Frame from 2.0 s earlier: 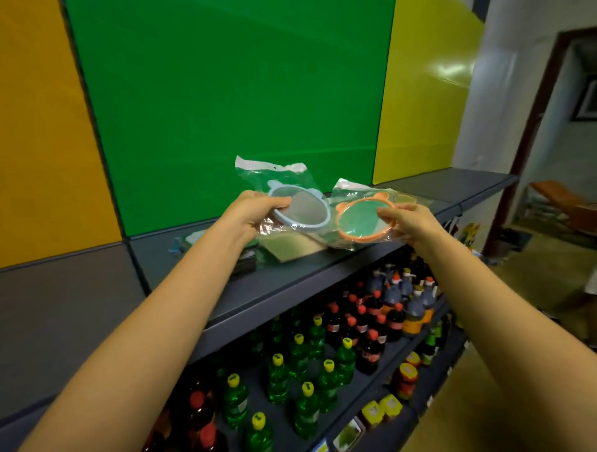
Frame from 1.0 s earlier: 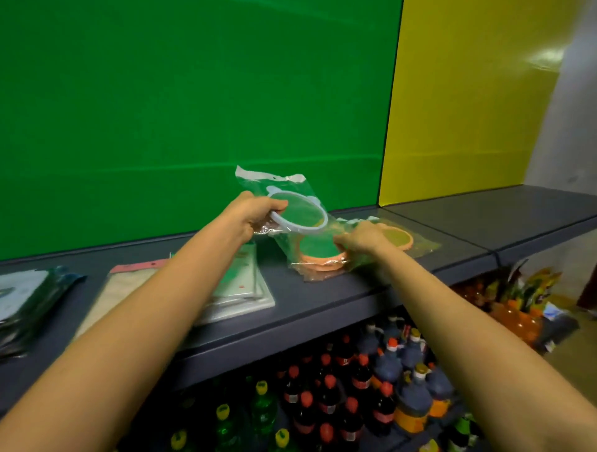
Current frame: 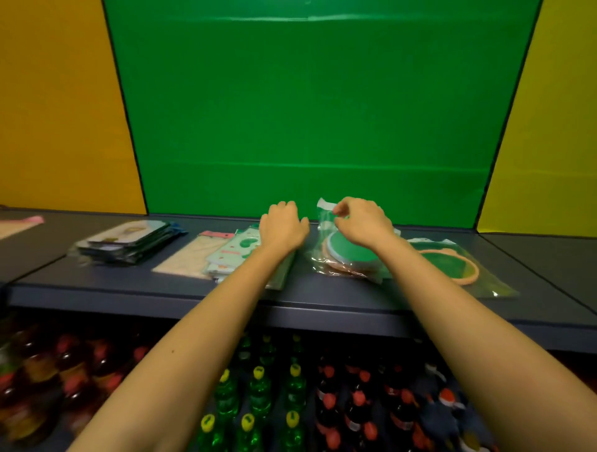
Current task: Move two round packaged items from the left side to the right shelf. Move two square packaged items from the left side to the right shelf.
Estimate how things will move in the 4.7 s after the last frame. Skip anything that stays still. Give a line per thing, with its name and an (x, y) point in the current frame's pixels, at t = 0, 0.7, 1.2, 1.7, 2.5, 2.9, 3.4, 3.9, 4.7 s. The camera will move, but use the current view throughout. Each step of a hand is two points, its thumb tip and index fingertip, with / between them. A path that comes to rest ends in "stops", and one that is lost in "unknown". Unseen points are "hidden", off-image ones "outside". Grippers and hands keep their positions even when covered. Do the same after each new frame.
cream round mirror in clear bag: hidden outside outside outside outside outside outside outside (101, 196)
pink quilted square packet: hidden outside outside outside outside outside outside (0, 214) (170, 238)
left hand: (304, 216)/(290, 210) (71, 217)/(64, 221) outside outside outside outside outside outside (80, 190)/(77, 190)
right hand: (340, 216)/(332, 211) (128, 222)/(127, 211) outside/(2, 227) outside outside outside outside outside/(21, 197) (167, 226)/(203, 218)

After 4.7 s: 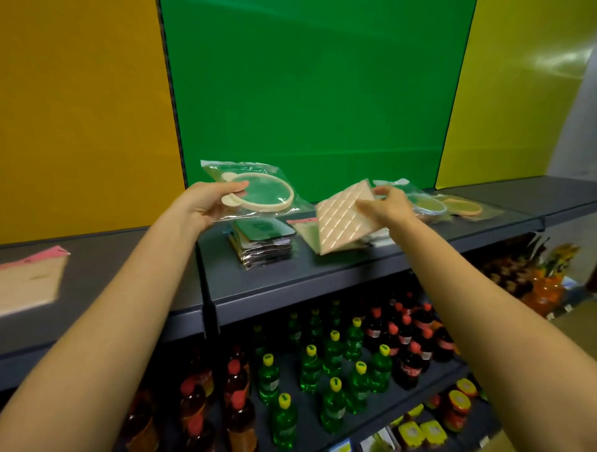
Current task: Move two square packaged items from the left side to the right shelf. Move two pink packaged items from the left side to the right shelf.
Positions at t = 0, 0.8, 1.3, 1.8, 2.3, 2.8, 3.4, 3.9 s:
cream round mirror in clear bag: (261, 192) (352, 169) (439, 180) (435, 193) (427, 195) stops
pink quilted square packet: (346, 217) (324, 241) stops
pink quilted square packet: (28, 282) (28, 282) (28, 282) (28, 282) (28, 282) (28, 282) (28, 282) outside
left hand: (248, 187)/(245, 188) (332, 165)/(331, 166) (415, 180)/(414, 183) (413, 193)/(383, 188) (380, 183)/(362, 182) (254, 229)/(236, 238) outside outside
right hand: (352, 206)/(367, 196) (388, 180)/(377, 180) (452, 175)/(444, 178) (446, 180)/(437, 183) (409, 181)/(397, 179) (300, 210)/(284, 206) (57, 310)/(82, 291) outside/(15, 267)

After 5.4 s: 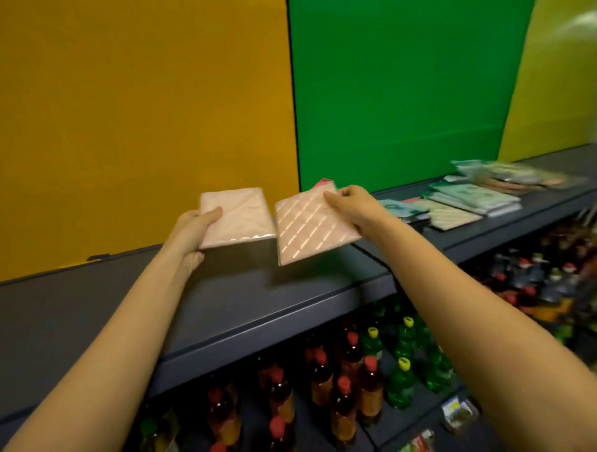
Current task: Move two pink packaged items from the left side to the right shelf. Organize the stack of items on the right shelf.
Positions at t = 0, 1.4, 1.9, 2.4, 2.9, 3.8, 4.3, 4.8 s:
pink quilted square packet: (237, 217) (479, 174) (469, 200) (481, 206) (481, 206) (481, 206) (481, 206) (466, 213)
pink quilted square packet: (314, 224) (511, 157) (448, 181) (439, 199) (439, 199) (439, 199) (439, 199) (435, 203)
stack of cartoon-printed packets: (406, 212) (406, 212) (406, 212) (406, 212) (391, 217) (389, 219) (386, 218) (384, 217)
left hand: (222, 208)/(219, 211) (431, 176)/(437, 177) (412, 194)/(394, 193) (379, 196)/(360, 204) (384, 199)/(383, 209) (386, 209)/(359, 209) (385, 211)/(358, 208) (432, 197)/(404, 188)
right hand: (326, 195)/(330, 204) (524, 146)/(525, 151) (452, 167)/(455, 169) (443, 179)/(426, 176) (393, 199)/(381, 208) (398, 202)/(391, 201) (399, 209)/(387, 211) (444, 198)/(437, 195)

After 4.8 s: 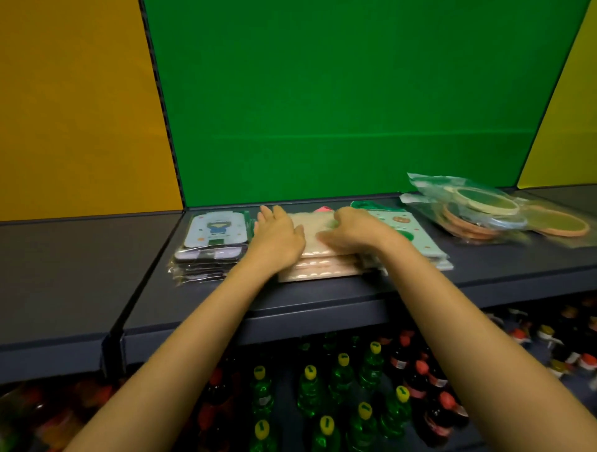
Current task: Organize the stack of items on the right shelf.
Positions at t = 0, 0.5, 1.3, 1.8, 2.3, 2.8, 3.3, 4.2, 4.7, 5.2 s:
pink quilted square packet: (319, 274) (324, 272) (329, 267) (332, 268) (326, 268) (322, 264) (318, 266) stops
stack of footprint-printed packets: (409, 238) (409, 238) (409, 238) (409, 238) (409, 238) (409, 238) (409, 238) (409, 234) (415, 232) (393, 231)
left hand: (298, 225)/(273, 204) (308, 239)/(289, 227) (307, 235)/(299, 222) (311, 234)/(300, 224) (305, 246)/(296, 224) (298, 238)/(296, 222) (290, 238)/(282, 214) (389, 238)/(378, 229) (395, 239)/(390, 225) (385, 236)/(374, 219)
right hand: (319, 230)/(331, 223) (326, 226)/(329, 221) (341, 230)/(334, 228) (343, 224)/(347, 217) (346, 238)/(343, 225) (344, 236)/(338, 228) (334, 233)/(335, 214) (429, 235)/(413, 226) (439, 235)/(428, 220) (418, 235)/(398, 220)

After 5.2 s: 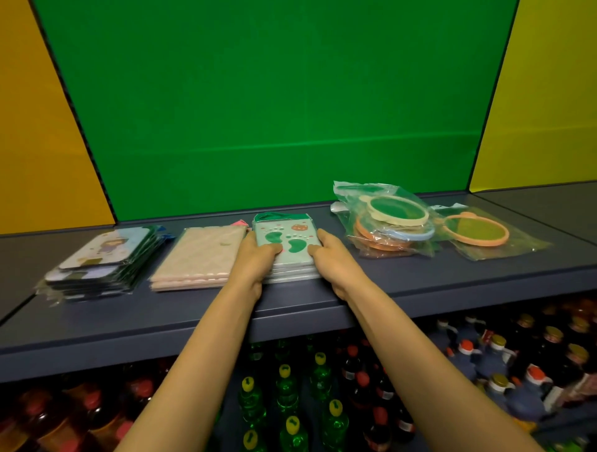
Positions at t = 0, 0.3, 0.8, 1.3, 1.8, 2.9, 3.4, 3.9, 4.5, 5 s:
blue round mirror in clear bag: (403, 231) (403, 231) (403, 231) (403, 231) (403, 231) (395, 233) (396, 232) (390, 232) (399, 230) (392, 227)
orange round mirror in clear bag: (475, 229) (475, 229) (473, 229) (494, 202) (390, 204) (392, 203) (393, 201) (389, 201) (397, 199) (391, 198)
cream round mirror in clear bag: (397, 210) (397, 210) (397, 210) (396, 210) (386, 228) (389, 225) (389, 222) (386, 222) (391, 220) (390, 218)
left hand: (280, 250)/(277, 232) (281, 243)/(266, 225) (366, 200)/(347, 196) (369, 207)/(373, 219) (362, 213)/(373, 224) (366, 199)/(379, 207) (371, 195)/(376, 205) (369, 206)/(373, 203) (365, 205)/(372, 206) (361, 199)/(371, 203)
right hand: (313, 249)/(300, 232) (316, 239)/(313, 222) (471, 229)/(504, 232) (498, 196)/(505, 201) (402, 202)/(403, 204) (405, 202)/(407, 207) (405, 197)/(405, 205) (412, 199)/(392, 199) (429, 248)/(415, 185) (411, 232)/(404, 183)

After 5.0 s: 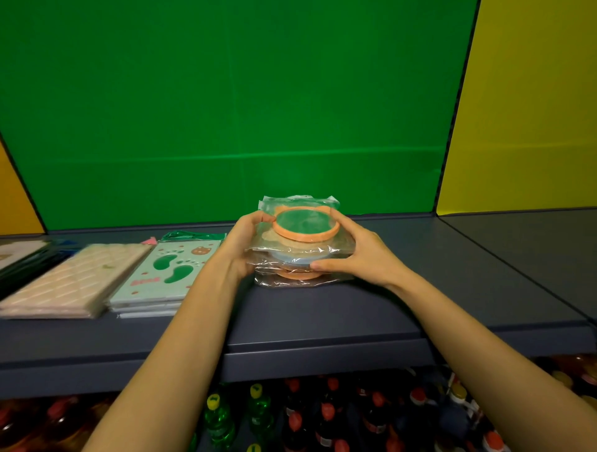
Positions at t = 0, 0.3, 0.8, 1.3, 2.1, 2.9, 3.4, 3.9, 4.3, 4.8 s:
blue round mirror in clear bag: (298, 257) (298, 252) (302, 250) (319, 252) (322, 251) (316, 254) stops
orange round mirror in clear bag: (298, 269) (298, 265) (300, 263) (316, 265) (319, 264) (314, 266) stops
orange round mirror in clear bag: (305, 223) (302, 222) (302, 220) (321, 221) (324, 221) (313, 222) stops
cream round mirror in clear bag: (302, 246) (300, 241) (301, 239) (317, 241) (321, 240) (312, 243) stops
left hand: (275, 222)/(284, 227) (276, 220)/(281, 225) (274, 224)/(281, 227) (294, 219)/(304, 224) (291, 219)/(305, 226) (288, 228)/(295, 231) (285, 230)/(291, 231) (289, 224)/(296, 228) (286, 224)/(293, 225) (284, 223)/(292, 226)
right hand: (309, 267)/(323, 206) (309, 259)/(326, 204) (344, 206)/(311, 220) (351, 210)/(329, 218) (351, 206)/(333, 217) (343, 206)/(321, 216) (335, 215)/(323, 227) (343, 209)/(325, 217) (345, 209)/(327, 215) (347, 211)/(332, 218)

